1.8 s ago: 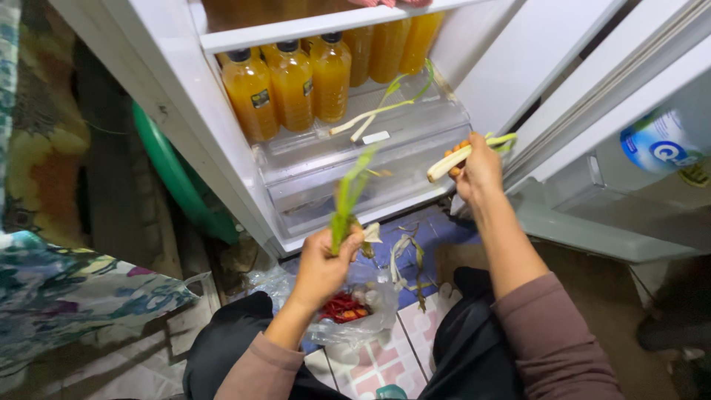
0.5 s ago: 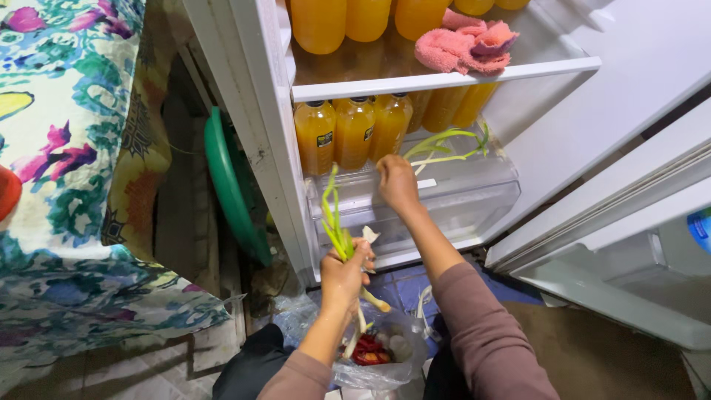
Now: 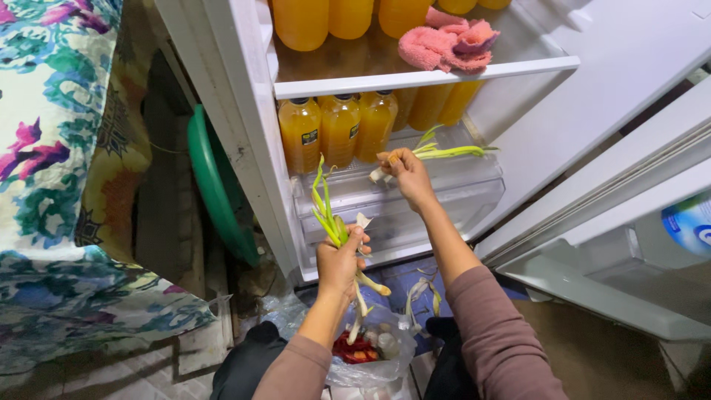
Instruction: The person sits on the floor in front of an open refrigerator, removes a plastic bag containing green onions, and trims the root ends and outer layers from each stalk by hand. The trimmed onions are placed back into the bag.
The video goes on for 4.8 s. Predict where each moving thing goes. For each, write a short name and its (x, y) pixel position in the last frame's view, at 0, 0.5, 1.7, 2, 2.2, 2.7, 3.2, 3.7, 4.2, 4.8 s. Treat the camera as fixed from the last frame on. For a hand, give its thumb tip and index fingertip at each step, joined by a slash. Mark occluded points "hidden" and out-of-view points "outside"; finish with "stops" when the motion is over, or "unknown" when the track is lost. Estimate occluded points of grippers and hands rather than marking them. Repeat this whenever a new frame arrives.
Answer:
green onion with long curved leaf: (428, 154) (417, 137) (424, 144) stops
green onion with forked leaves: (344, 250) (345, 251) (385, 291) (393, 291) (398, 286) (425, 240) (416, 241) (361, 240) (375, 251) (369, 267)
long thin green onion: (334, 233) (333, 231) (380, 265) (386, 265) (390, 260) (368, 250) (380, 252) (355, 242) (363, 241) (357, 244)
short green onion stalk: hidden hidden (383, 318) (395, 322) (392, 315) (383, 298) (386, 298) (372, 293) (393, 281) (376, 264)
left hand: (360, 229)/(362, 229) (360, 228)/(364, 228) (400, 253)/(411, 252) (405, 255)/(418, 253) (408, 254)/(422, 251) (388, 264)/(390, 255) (407, 272)/(405, 259) (389, 258)/(390, 251) (406, 257)/(409, 256) (395, 259)/(397, 244)
right hand: (393, 158)/(387, 160) (384, 167)/(380, 170) (486, 280)/(481, 269) (452, 293)/(447, 280) (409, 313)/(409, 294) (425, 260)/(414, 243) (418, 256)/(411, 241) (425, 242)/(422, 231) (457, 222)/(460, 216) (436, 247)/(423, 237)

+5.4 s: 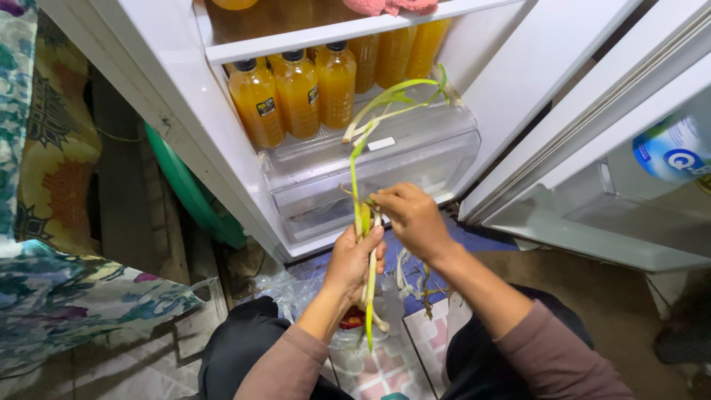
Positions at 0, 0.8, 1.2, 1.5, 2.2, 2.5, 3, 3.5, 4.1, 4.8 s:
green onion with forked leaves: (373, 264) (379, 259) (382, 263) (380, 269) (379, 271) (378, 271) (375, 272) (364, 277) (362, 278) (398, 223)
long thin green onion: (358, 213) (361, 218) (365, 220) (352, 217) (362, 215) (364, 215) (360, 218) (344, 218) (334, 214) (331, 221)
short green onion stalk: (367, 250) (369, 248) (374, 246) (367, 241) hidden hidden hidden (360, 243) (357, 245) (345, 259)
left hand: (383, 230)/(382, 228) (394, 242)/(390, 225) (390, 236)/(398, 229) (383, 232)/(398, 229) (389, 240)/(397, 228) (390, 241)/(398, 233) (388, 240)/(390, 226) (379, 234)/(388, 230) (368, 223)/(378, 222) (349, 217)/(351, 233)
right hand: (381, 208)/(373, 197) (439, 204)/(432, 200) (403, 171)/(399, 181) (438, 198)/(429, 191) (398, 208)/(388, 197) (399, 211)/(390, 200) (400, 208)/(392, 198) (402, 209)/(390, 202) (432, 206)/(426, 201) (397, 233)/(381, 222)

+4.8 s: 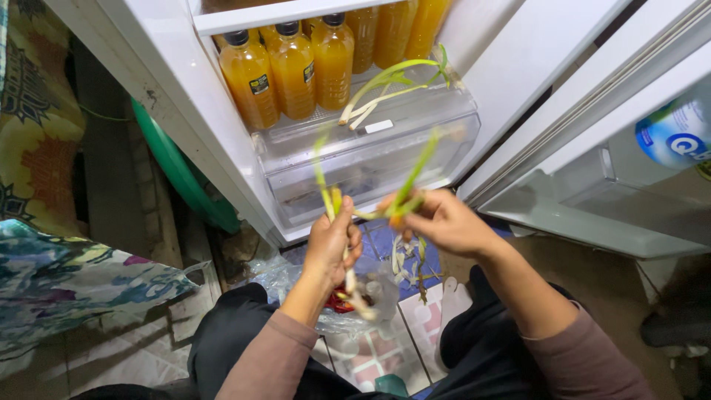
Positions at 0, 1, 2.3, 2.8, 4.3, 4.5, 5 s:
green onion with forked leaves: (398, 207) (358, 239) (363, 238) (386, 225) (368, 225) (351, 234) (343, 227)
long thin green onion: (329, 206) (315, 195) (313, 191) (358, 208) (377, 214) (389, 219) (298, 199)
short green onion stalk: (343, 244) (342, 231) (344, 227) hidden hidden hidden (320, 218)
left hand: (348, 202)/(350, 218) (348, 201)/(358, 208) (351, 198)/(359, 204) (391, 229)/(391, 227) (386, 228)/(383, 228) (375, 233)/(378, 226) (336, 200)/(344, 201)
right hand: (396, 217)/(380, 206) (409, 254)/(396, 247) (444, 390)/(452, 375) (458, 213)/(455, 208) (389, 224)/(386, 218) (390, 222)/(386, 216) (426, 215)/(421, 208)

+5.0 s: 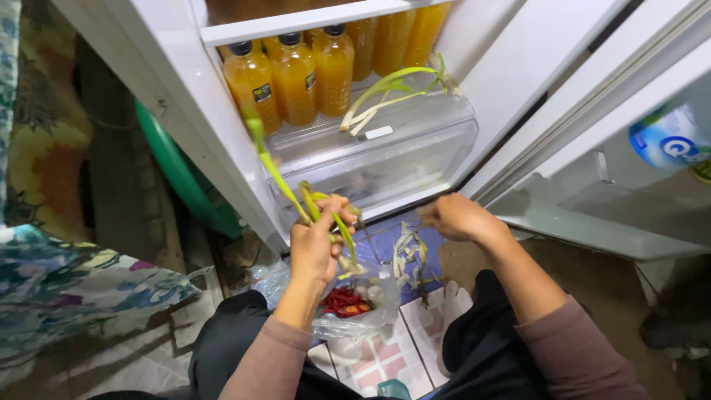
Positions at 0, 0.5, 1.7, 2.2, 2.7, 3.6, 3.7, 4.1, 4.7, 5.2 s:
green onion with forked leaves: (342, 231) (349, 219) (390, 105) stops
long thin green onion: (298, 203) (283, 200) (329, 189) (362, 198) (378, 201) (325, 195) (322, 196) (295, 194) (308, 192) (313, 189)
short green onion stalk: (320, 222) (309, 220) (339, 210) (354, 251) (364, 235) (353, 236) (354, 234) (379, 193) (329, 201) (329, 205)
left hand: (335, 204)/(343, 206) (315, 194)/(322, 191) (341, 215)/(336, 209) (360, 227)/(363, 224) (379, 225)/(380, 221) (342, 207)/(347, 190) (340, 206)/(344, 189) (323, 201)/(326, 189) (335, 202)/(337, 200) (339, 204)/(341, 196)
right hand: (424, 218)/(420, 212) (358, 226)/(348, 222) (374, 140)/(367, 137) (384, 200)/(373, 185) (385, 215)/(383, 208) (427, 212)/(431, 212) (400, 232)/(398, 229) (378, 231)/(373, 222) (405, 178)/(398, 180) (437, 168)/(427, 160)

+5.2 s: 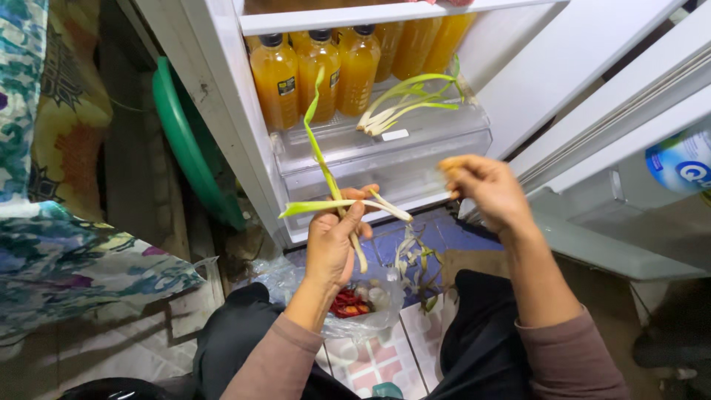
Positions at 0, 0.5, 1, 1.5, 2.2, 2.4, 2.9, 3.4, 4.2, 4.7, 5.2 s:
long thin green onion: (332, 187) (319, 191) (329, 187) (372, 197) (397, 208) (384, 221) (383, 228) (354, 218) (349, 215) (365, 219) (361, 195)
short green onion stalk: (347, 203) (336, 200) (337, 203) (354, 204) (345, 201) (356, 213) (356, 215) (334, 211) (329, 206) (342, 212) (357, 215)
left hand: (357, 203)/(360, 195) (346, 200)/(347, 192) (355, 206)/(357, 198) (372, 213)/(375, 210) (361, 212)/(370, 212) (380, 219)/(380, 220) (377, 215)/(382, 205) (347, 197)/(354, 197) (339, 192)/(347, 193) (349, 193)/(353, 196) (373, 205)/(371, 203)
right hand: (453, 174)/(444, 166) (395, 217)/(393, 228) (432, 217)/(424, 210) (435, 235)/(428, 223) (393, 213)/(400, 224) (383, 227)/(385, 227) (386, 220)/(393, 223) (384, 319)/(387, 318) (391, 329)/(395, 330) (436, 266)/(449, 260) (397, 230)/(394, 229)

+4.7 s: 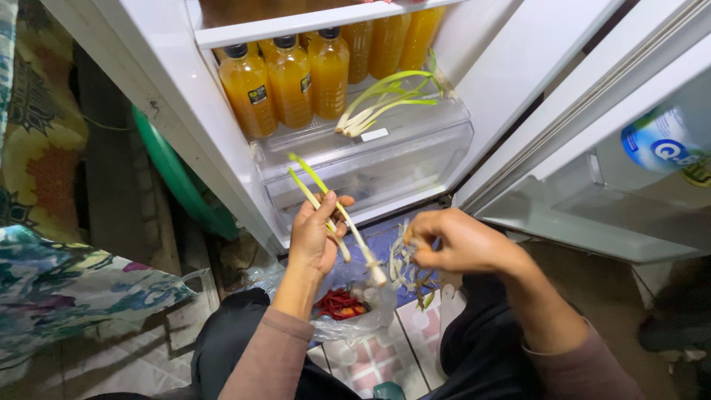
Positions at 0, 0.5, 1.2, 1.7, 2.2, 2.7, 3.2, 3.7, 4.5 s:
long thin green onion: (345, 219) (340, 195) (328, 194) (323, 196) (326, 198) (377, 191) (390, 196) (384, 198) (319, 192)
short green onion stalk: (322, 213) (337, 215) (331, 213) (334, 221) (337, 220) (351, 209) (361, 211) (349, 210) (311, 207)
left hand: (328, 194)/(332, 197) (353, 205)/(351, 202) (351, 202)/(347, 205) (349, 200)/(345, 202) (352, 200)/(349, 202) (378, 219)/(372, 214) (380, 228)/(373, 224) (368, 226)/(359, 222) (330, 205)/(336, 204)
right hand: (415, 262)/(428, 255) (377, 228)/(375, 227) (405, 224)/(392, 206) (386, 217)/(388, 217) (450, 175)/(448, 175) (428, 214)/(438, 214) (447, 177)/(443, 170) (445, 167)/(445, 164) (459, 172)/(457, 172)

